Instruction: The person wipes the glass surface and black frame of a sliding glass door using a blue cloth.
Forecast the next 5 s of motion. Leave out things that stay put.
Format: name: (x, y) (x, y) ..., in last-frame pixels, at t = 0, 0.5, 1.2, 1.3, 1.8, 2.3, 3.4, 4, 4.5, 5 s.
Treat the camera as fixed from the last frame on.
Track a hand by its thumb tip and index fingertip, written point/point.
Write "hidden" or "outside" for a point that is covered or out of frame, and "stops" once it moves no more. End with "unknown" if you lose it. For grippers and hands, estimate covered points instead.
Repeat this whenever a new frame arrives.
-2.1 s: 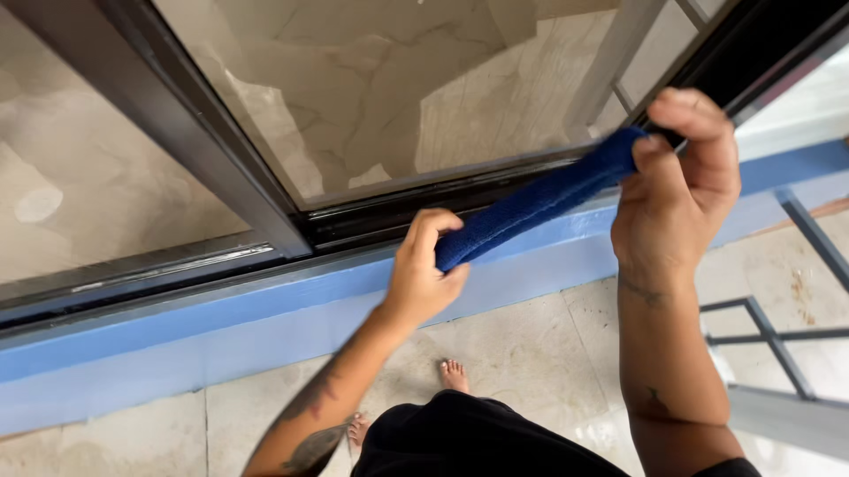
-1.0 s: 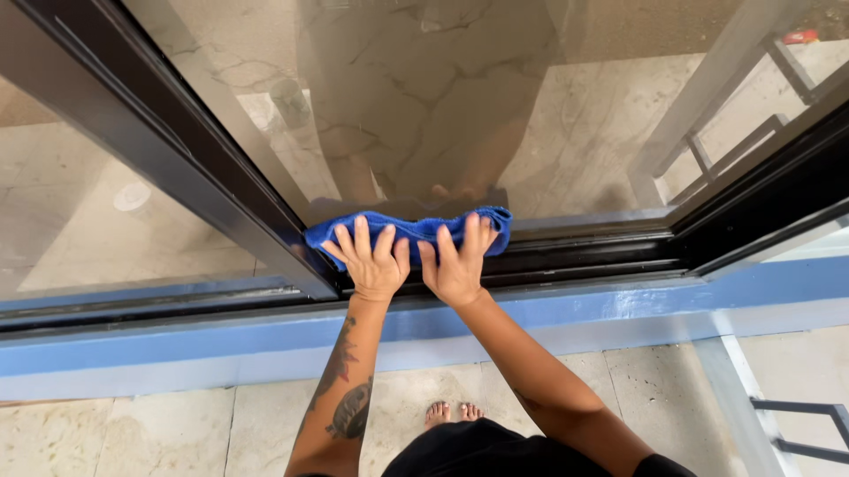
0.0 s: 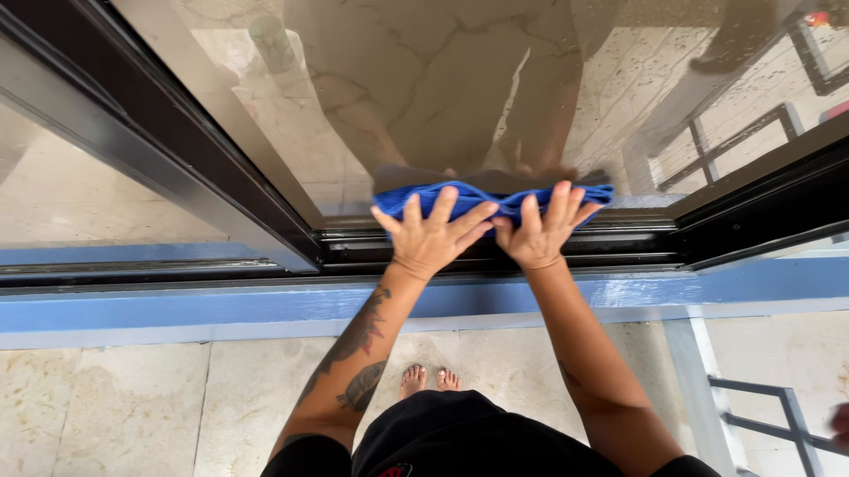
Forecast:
blue microfiber cloth: (492, 205) (572, 206) (628, 198) (632, 193) (630, 200) (627, 201) (426, 212) (401, 209) (399, 192) (394, 176)
left hand: (490, 225)/(498, 204) (562, 224)/(578, 205) (614, 216)/(634, 196) (618, 219)/(642, 199) (615, 219)/(637, 199) (606, 221)/(633, 200) (423, 226)/(421, 201) (393, 222)/(363, 193) (394, 213)/(368, 176) (400, 201)/(409, 175)
right hand: (497, 223)/(528, 192) (571, 222)/(613, 186) (623, 212)/(670, 177) (625, 210)/(670, 170) (624, 213)/(669, 178) (622, 214)/(644, 200) (441, 224)/(436, 210) (419, 219)/(420, 200) (416, 214)/(406, 178) (413, 197)/(407, 161)

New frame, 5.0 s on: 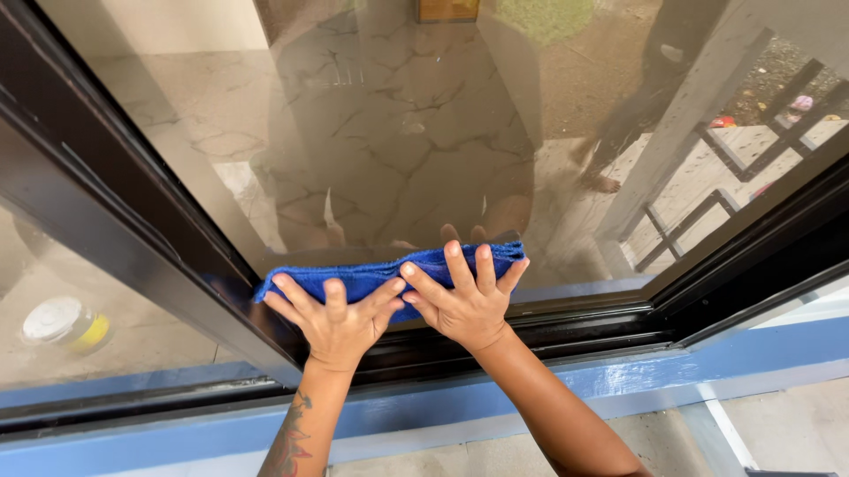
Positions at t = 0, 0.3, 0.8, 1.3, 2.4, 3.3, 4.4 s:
blue microfiber cloth: (391, 281) (437, 265) (588, 248) (615, 249) (677, 193) (424, 222) (370, 210)
left hand: (397, 303)/(405, 278) (455, 292)/(463, 258) (602, 277)/(618, 237) (623, 273)/(642, 242) (694, 221)/(723, 171) (425, 249)/(427, 199) (367, 229)/(342, 174)
right hand: (409, 298)/(402, 267) (453, 281)/(451, 248) (587, 261)/(593, 226) (612, 259)/(623, 224) (670, 202)/(695, 149) (431, 241)/(432, 189) (377, 231)/(415, 153)

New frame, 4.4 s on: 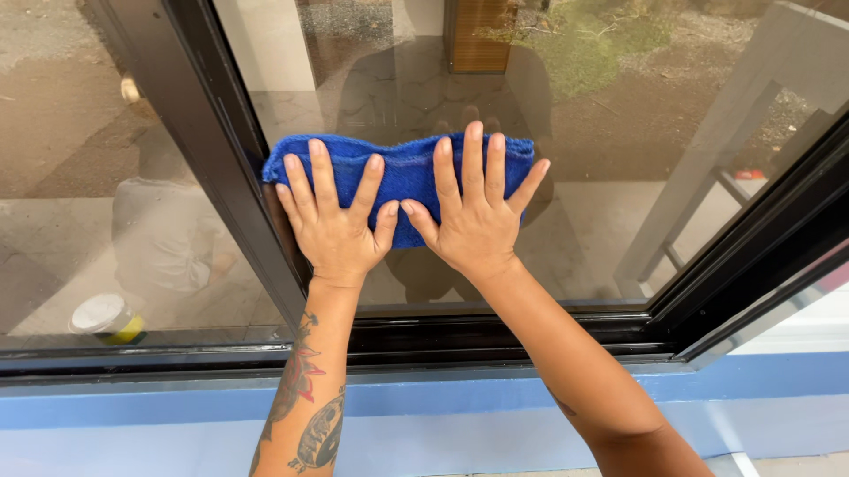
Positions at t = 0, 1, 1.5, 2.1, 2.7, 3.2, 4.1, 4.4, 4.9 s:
blue microfiber cloth: (399, 186) (524, 120) (695, 122) (713, 117) (711, 112) (779, 23) outside outside (424, 1)
left hand: (396, 206)/(380, 156) (543, 138)/(547, 73) (701, 135)/(736, 79) (711, 140)/(747, 81) (709, 136)/(754, 75) (772, 39)/outside (647, 30)/outside (550, 32)/outside (424, 34)/outside
right hand: (404, 204)/(438, 137) (531, 146)/(573, 65) (691, 148)/(761, 71) (722, 134)/(768, 81) (700, 138)/(761, 60) (776, 45)/outside (647, 21)/outside (553, 16)/outside (424, 21)/outside

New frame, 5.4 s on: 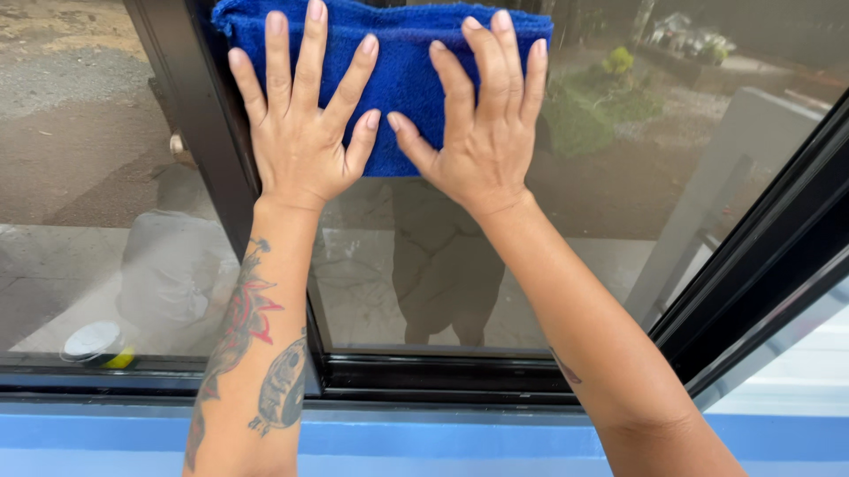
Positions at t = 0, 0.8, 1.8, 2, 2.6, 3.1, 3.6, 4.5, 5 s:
blue microfiber cloth: (385, 86) (391, 17) outside outside outside outside outside outside outside
left hand: (379, 110)/(372, 40) (399, 23)/outside outside outside (716, 11)/outside (765, 21)/outside outside outside outside
right hand: (393, 110)/(438, 48) (396, 21)/outside outside outside (716, 6)/outside (764, 10)/outside outside outside outside

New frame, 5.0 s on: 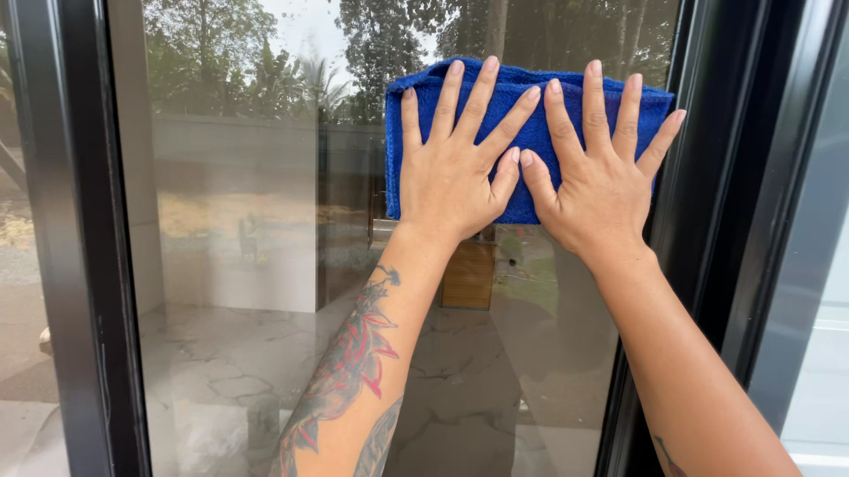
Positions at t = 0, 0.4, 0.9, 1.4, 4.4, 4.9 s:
blue microfiber cloth: (524, 146) (403, 136) (287, 131) (232, 129) hidden hidden
left hand: (515, 148)/(536, 89) (399, 142)/(406, 81) (286, 135)/(284, 74) (224, 131)/(217, 70) unknown
right hand: (523, 151)/(549, 83) (400, 139)/(415, 72) (280, 134)/(293, 66) (233, 134)/(237, 65) unknown

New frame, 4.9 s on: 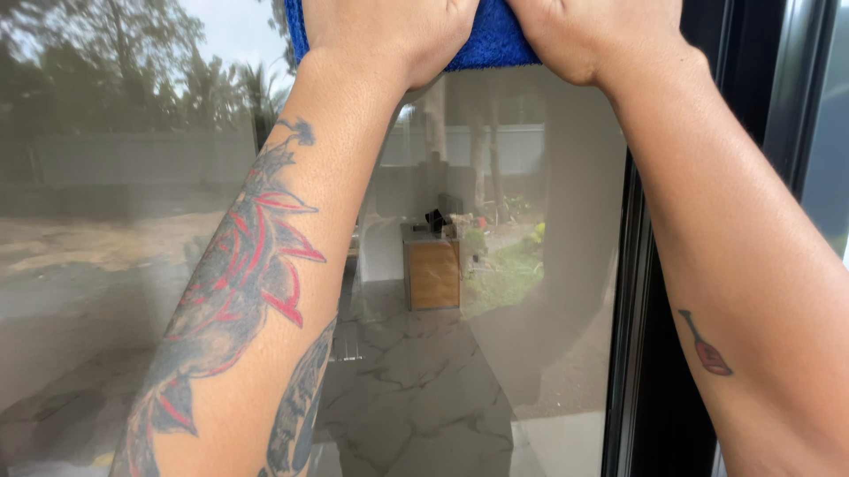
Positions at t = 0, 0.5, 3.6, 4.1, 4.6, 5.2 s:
blue microfiber cloth: hidden outside hidden hidden (342, 23) (437, 25)

